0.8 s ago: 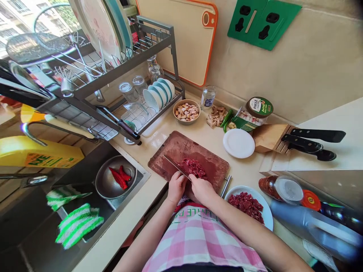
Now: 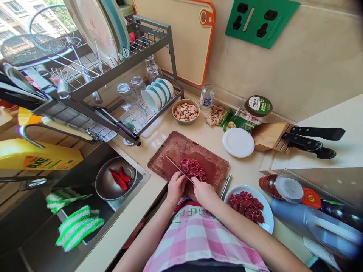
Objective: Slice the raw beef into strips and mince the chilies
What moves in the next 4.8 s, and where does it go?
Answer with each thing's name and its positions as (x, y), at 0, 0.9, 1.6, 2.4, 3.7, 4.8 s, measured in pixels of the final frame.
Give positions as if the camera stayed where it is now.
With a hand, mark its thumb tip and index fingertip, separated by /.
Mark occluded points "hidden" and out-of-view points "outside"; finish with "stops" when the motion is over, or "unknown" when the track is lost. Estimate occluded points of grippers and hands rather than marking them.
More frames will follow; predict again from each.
steel cleaver with black handle: (180, 170) (193, 176) (186, 170) (195, 187) (196, 167) (195, 188)
bunch of sliced beef strips: (193, 168) (193, 168) (193, 168) (193, 168) (196, 174) (202, 174)
left hand: (186, 179)/(189, 177) (187, 182)/(189, 178) (186, 183)/(187, 178) (184, 180)/(186, 177) (182, 181)/(183, 179) (198, 163)/(200, 166)
right hand: (197, 187)/(193, 182) (206, 193)/(201, 186) (199, 186)/(195, 181) (215, 201)/(206, 194) (211, 185)/(204, 176) (219, 209)/(211, 197)

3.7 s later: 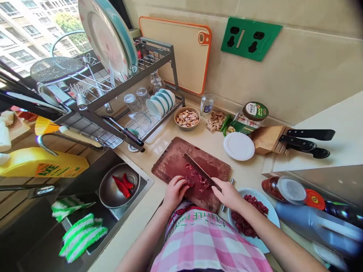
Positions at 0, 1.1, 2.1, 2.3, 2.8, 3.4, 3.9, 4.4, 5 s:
steel cleaver with black handle: (199, 170) (199, 191) (216, 185) (247, 211) (284, 245) (269, 217) (214, 187) (206, 176) (202, 183)
chunk of raw beef: (189, 184) hidden hidden (186, 186) (186, 186) (192, 189) (188, 180) (195, 174) (190, 179)
bunch of sliced beef strips: (200, 177) (205, 177) (211, 181) (242, 200) (266, 222) hidden hidden hidden hidden
left hand: (186, 185)/(187, 182) (200, 167)/(203, 170) (205, 188)/(213, 170) (234, 210)/(248, 193) (254, 221)/(261, 220) (202, 191)/(202, 184) (185, 186)/(186, 182) (197, 177)/(198, 174) (194, 177)/(196, 174)
right hand: (214, 187)/(207, 179) (224, 212)/(215, 200) (217, 205)/(216, 207) (247, 234)/(244, 234) outside (278, 254)/(270, 243) (230, 208)/(224, 205) (222, 196)/(216, 190) (224, 200)/(215, 194)

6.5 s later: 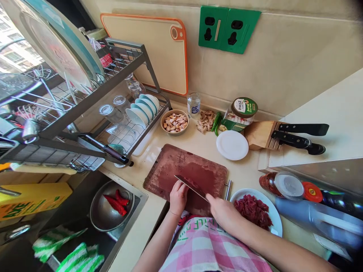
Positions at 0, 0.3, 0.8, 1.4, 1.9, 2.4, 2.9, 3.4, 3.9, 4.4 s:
steel cleaver with black handle: (191, 187) (190, 183) (183, 182) (197, 182) (201, 181) (201, 197) (184, 181) (195, 191) (188, 183) (189, 187)
bunch of sliced beef strips: (192, 182) (192, 182) (192, 182) (192, 182) (202, 179) (200, 184) stops
right hand: (215, 206)/(208, 203) (208, 197)/(203, 195) (206, 199)/(200, 193) (214, 202)/(209, 202) (219, 201)/(213, 196) (224, 216)/(215, 207) (206, 201)/(201, 197) (220, 212)/(213, 209) (206, 199)/(202, 198) (209, 207)/(204, 203)

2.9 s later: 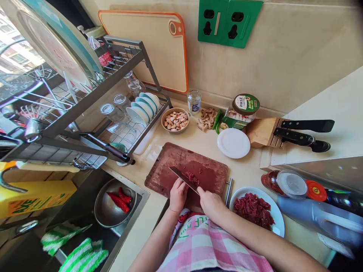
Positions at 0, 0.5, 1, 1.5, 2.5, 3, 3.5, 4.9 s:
steel cleaver with black handle: (184, 179) (195, 189) (189, 181) (189, 185) (184, 178) (186, 182) (194, 192) (197, 185)
right hand: (207, 198)/(201, 195) (220, 210)/(214, 207) (206, 197)/(203, 195) (210, 205)/(204, 201) (203, 192)/(199, 191) (208, 201)/(202, 197) (219, 214)/(213, 211) (216, 205)/(212, 204)

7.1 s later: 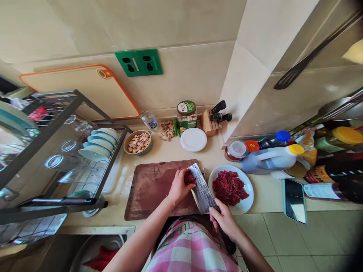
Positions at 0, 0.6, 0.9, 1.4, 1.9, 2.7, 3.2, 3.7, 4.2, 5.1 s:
steel cleaver with black handle: (201, 189) (262, 205) (253, 188) (191, 183) (173, 191) (174, 192) (165, 189) (179, 195) (167, 190) (174, 184)
chunk of raw beef: (170, 203) (170, 203) (170, 203) (169, 192) (166, 193) (168, 195) (167, 194) (168, 196) (168, 195) (169, 190)
bunch of sliced beef strips: (190, 178) (233, 183) hidden hidden hidden hidden hidden hidden hidden hidden
left hand: (193, 185)/(190, 171) (241, 192)/(243, 190) (223, 191)/(226, 188) (168, 197)/(168, 191) (167, 191)/(170, 189) (166, 193)/(170, 189) (166, 192)/(168, 187) (166, 194)/(169, 190) stops
right hand: (209, 207)/(210, 209) (277, 232)/(273, 228) (270, 214)/(268, 210) (206, 196)/(206, 197) (196, 196)/(189, 193) (199, 196)/(194, 200) (186, 190)/(183, 191) (204, 200)/(200, 203) (187, 190)/(184, 191) (194, 186)/(193, 189)

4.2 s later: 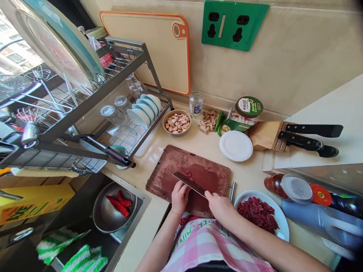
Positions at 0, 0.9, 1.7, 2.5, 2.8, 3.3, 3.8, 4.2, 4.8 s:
steel cleaver with black handle: (190, 184) (199, 184) (194, 187) (200, 196) (178, 179) (200, 197) (192, 190) (179, 181) (179, 181)
right hand: (211, 198)/(206, 195) (222, 200)/(218, 200) (217, 203)/(213, 202) (227, 215)/(221, 213) (201, 193)/(197, 191) (226, 214)/(220, 215) (218, 205)/(214, 205) (201, 193)/(198, 191) (201, 194)/(198, 191)

